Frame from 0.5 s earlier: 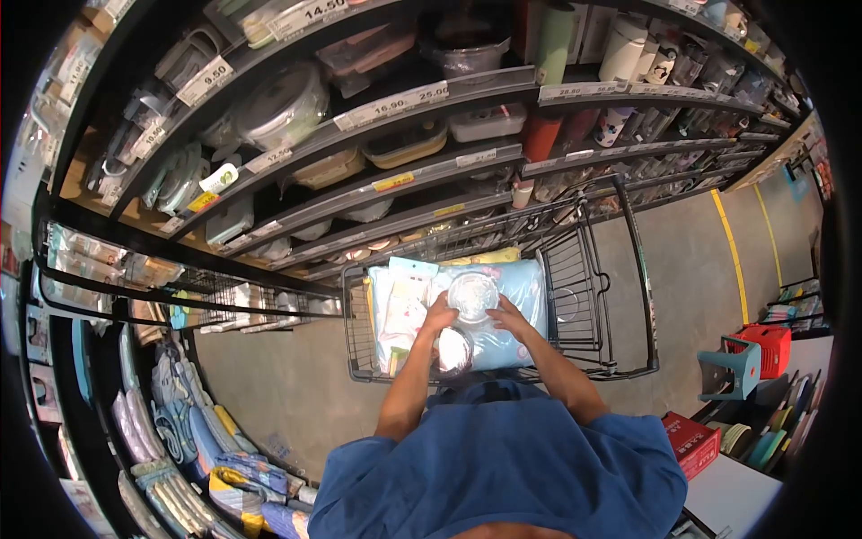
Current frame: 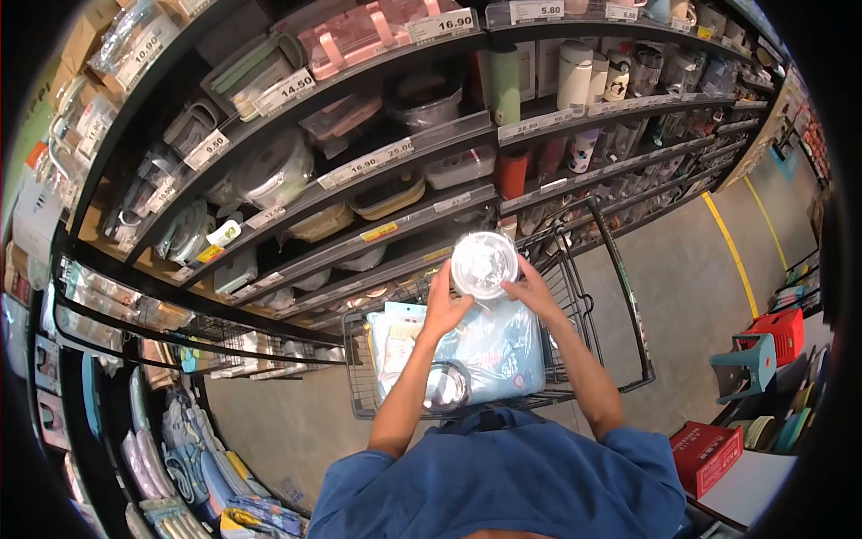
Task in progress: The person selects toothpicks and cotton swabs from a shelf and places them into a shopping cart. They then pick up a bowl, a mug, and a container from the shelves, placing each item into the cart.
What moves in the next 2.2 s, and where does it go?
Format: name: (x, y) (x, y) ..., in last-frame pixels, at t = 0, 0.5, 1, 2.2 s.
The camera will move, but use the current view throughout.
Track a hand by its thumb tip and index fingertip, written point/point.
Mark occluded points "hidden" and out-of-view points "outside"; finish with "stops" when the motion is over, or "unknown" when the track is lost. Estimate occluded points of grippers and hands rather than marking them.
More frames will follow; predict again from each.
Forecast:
clear round plastic container: (483, 264) (446, 176) hidden hidden
dark round lidded bowl: (444, 385) (444, 385) (444, 385) (465, 280)
left hand: (468, 295)/(449, 259) (427, 182)/(424, 181) (411, 265)/(401, 244) (452, 313)/(421, 277)
right hand: (503, 284)/(510, 252) (459, 170)/(465, 161) (484, 228)/(483, 217) (485, 305)/(501, 262)

